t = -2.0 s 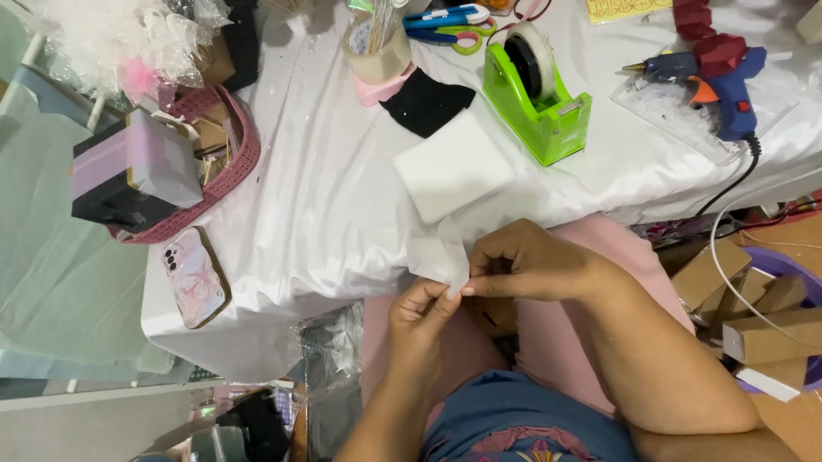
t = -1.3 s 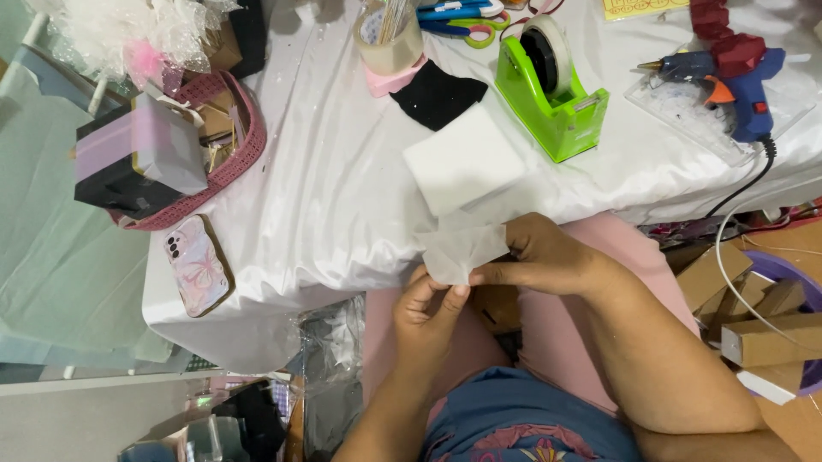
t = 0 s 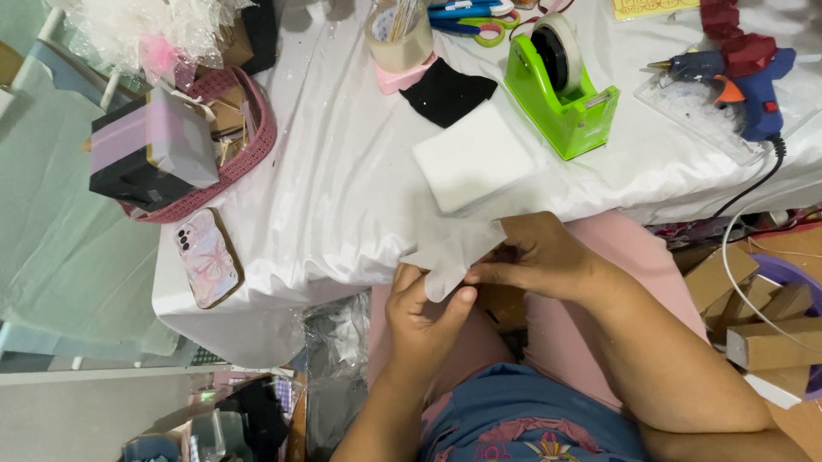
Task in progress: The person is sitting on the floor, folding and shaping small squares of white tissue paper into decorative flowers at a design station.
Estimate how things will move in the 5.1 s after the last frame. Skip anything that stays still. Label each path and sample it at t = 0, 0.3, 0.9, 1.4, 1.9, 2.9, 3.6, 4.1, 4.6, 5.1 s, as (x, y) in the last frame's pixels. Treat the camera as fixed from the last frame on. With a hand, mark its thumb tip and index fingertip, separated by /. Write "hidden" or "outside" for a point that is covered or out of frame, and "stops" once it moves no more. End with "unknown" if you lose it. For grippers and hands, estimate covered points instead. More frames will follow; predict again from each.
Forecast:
white tissue paper square: (452, 252) (438, 251) (429, 257) (402, 260) (411, 264) (442, 260) (428, 257) (431, 274) (434, 281) (423, 297)
left hand: (474, 295)/(468, 275) (458, 278)/(461, 272) (442, 270)/(454, 260) (420, 274)/(414, 251) (441, 275)/(443, 267) (450, 269)/(440, 268) (462, 270)/(445, 254) (458, 285)/(434, 262) (462, 291)/(435, 258) (465, 295)/(450, 288)
right hand: (475, 282)/(474, 265) (461, 276)/(489, 268) (468, 280)/(466, 271) (483, 244)/(467, 193) (453, 270)/(453, 260) (441, 258)/(450, 263) (446, 261)/(456, 258) (450, 275)/(460, 270) (452, 279)/(460, 273) (455, 288)/(459, 281)

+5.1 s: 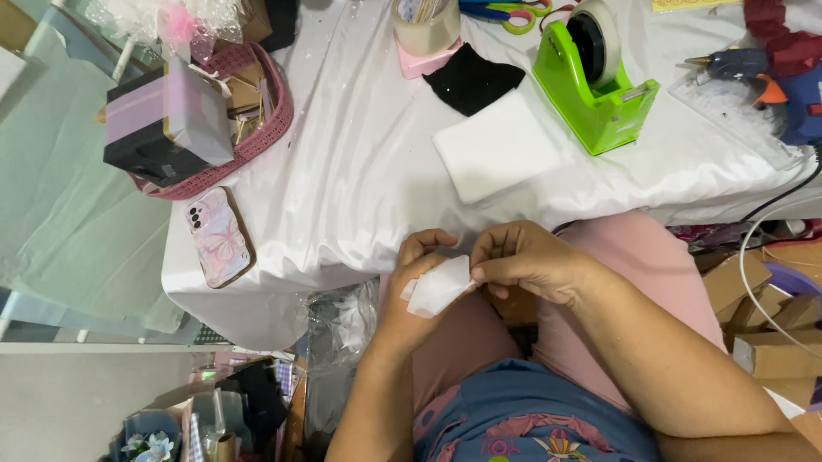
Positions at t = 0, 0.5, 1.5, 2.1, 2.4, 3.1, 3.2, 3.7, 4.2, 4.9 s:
white tissue paper square: (438, 285) (443, 286) (426, 261) (418, 264) (428, 262) (436, 268) (435, 269) (422, 263) (427, 251) (453, 272)
left hand: (483, 285)/(467, 277) (481, 281)/(473, 281) (463, 261)/(447, 245) (452, 254)/(437, 246) (464, 260)/(449, 256) (476, 264)/(456, 252) (476, 267)/(462, 255) (457, 253)/(442, 249) (454, 255)/(451, 249) (478, 254)/(466, 264)
right hand: (471, 277)/(475, 271) (477, 277)/(459, 237) (474, 252)/(478, 263) (462, 271)/(454, 264) (468, 254)/(466, 250) (464, 252)/(464, 258) (463, 257)/(452, 245) (465, 252)/(462, 240) (465, 259)/(468, 263) (468, 250)/(459, 223)

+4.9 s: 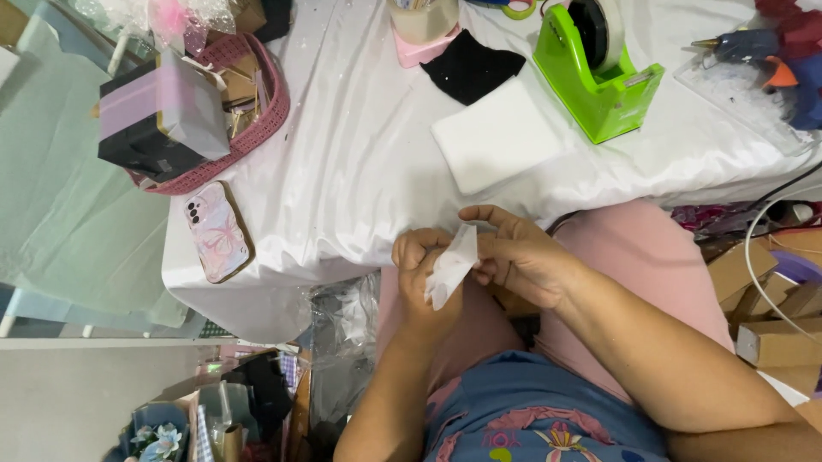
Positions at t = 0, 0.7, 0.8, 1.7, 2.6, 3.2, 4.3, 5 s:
white tissue paper square: (452, 266) (418, 255) (420, 258) (440, 257) (438, 256) (436, 257) (447, 226) (434, 230)
left hand: (477, 247)/(466, 257) (446, 248)/(440, 246) (450, 248)/(441, 244) (468, 243)/(453, 247) (461, 241)/(451, 255) (460, 241)/(450, 258) (449, 250)/(447, 252) (454, 251)/(450, 258)
right hand: (467, 243)/(459, 215) (464, 249)/(464, 237) (460, 252)/(459, 240) (465, 242)/(470, 210) (463, 245)/(461, 246) (464, 245)/(463, 240) (473, 248)/(466, 249) (469, 244)/(472, 232)

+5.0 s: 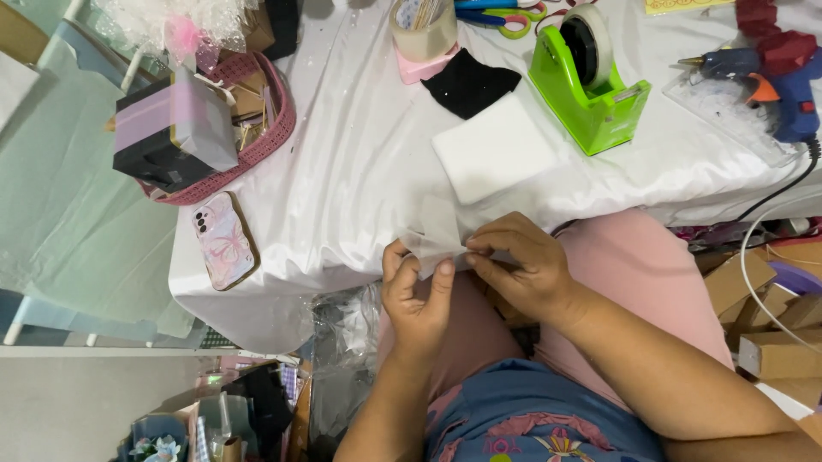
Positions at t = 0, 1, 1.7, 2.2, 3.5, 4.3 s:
white tissue paper square: (434, 239) (341, 265) (312, 320) (308, 319) hidden hidden
white tissue paper square: hidden hidden hidden hidden (496, 144) (516, 141)
left hand: (453, 259)/(450, 266) (361, 277)/(357, 282) (334, 350)/(324, 334) (326, 334)/(322, 334) (387, 328)/(383, 308) (457, 277)/(482, 264)
right hand: (467, 253)/(470, 241) (482, 252)/(488, 232) (480, 236)/(481, 224) (482, 231)/(484, 221) (517, 193)/(495, 161) (572, 158)/(561, 136)

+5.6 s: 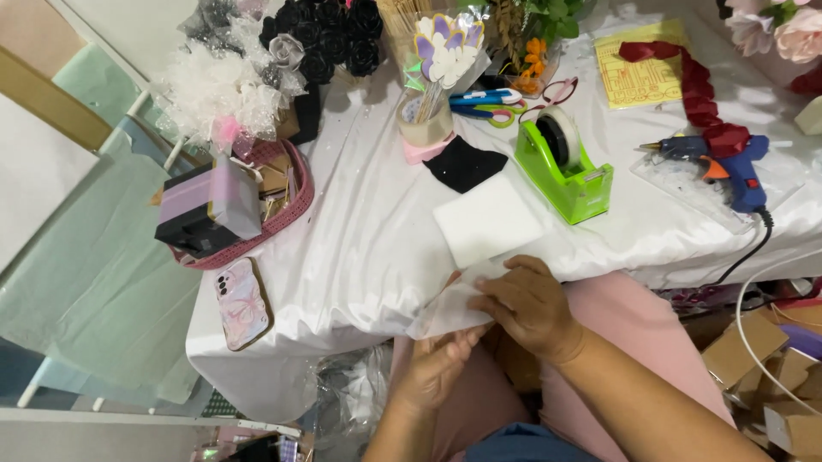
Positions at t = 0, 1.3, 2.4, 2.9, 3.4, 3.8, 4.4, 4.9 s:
white tissue paper square: (456, 303) (442, 278) (434, 297) (439, 298) (436, 293) (435, 281) (441, 284) (451, 280)
left hand: (464, 349)/(458, 276) (423, 277)/(425, 270) (446, 295)/(435, 282) (443, 298)/(432, 284) (447, 300)/(419, 282) (448, 298)/(415, 278) (447, 299)/(415, 278) (458, 303)/(434, 288)
right hand: (472, 302)/(479, 284) (459, 305)/(462, 284) (452, 299)/(452, 291) (451, 301)/(452, 290) (456, 296)/(449, 297) (455, 296)/(456, 284) (462, 298)/(457, 281) (456, 299)/(451, 268)

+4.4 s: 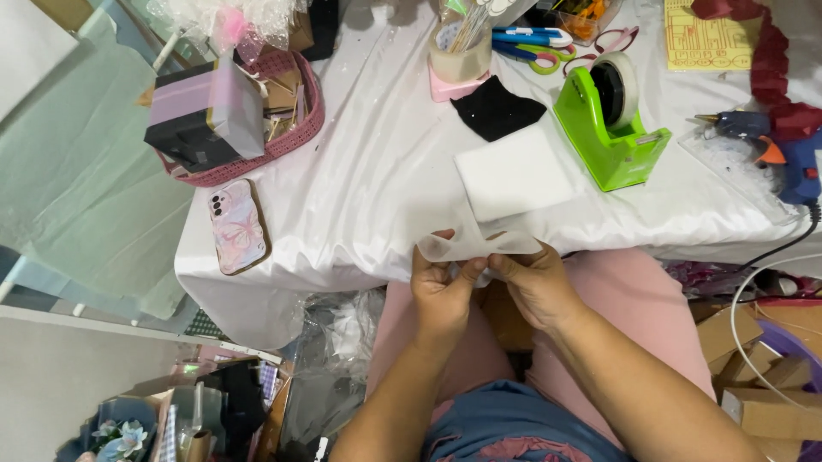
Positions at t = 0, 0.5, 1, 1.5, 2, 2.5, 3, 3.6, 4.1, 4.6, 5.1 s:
white tissue paper square: (475, 243) (488, 240) (486, 248) (483, 258) (486, 296) (465, 264) (479, 255) (619, 325) (670, 347) (569, 368) (487, 374)
left hand: (481, 260)/(448, 232) (494, 266)/(468, 246) (482, 264)/(472, 259) (484, 259)/(466, 288) (480, 292)/(474, 289) (470, 275)/(469, 273) (478, 270)/(475, 279) (618, 318)/(618, 315) (684, 371)/(698, 351) (577, 367)/(573, 359) (476, 372)/(476, 366)
right hand: (495, 260)/(490, 241) (489, 260)/(488, 227) (486, 262)/(488, 251) (481, 261)/(487, 267) (487, 295)/(492, 287) (479, 281)/(478, 276) (485, 275)/(487, 274) (629, 431)/(677, 323) outside/(762, 408) outside/(624, 391) (569, 445)/(544, 360)

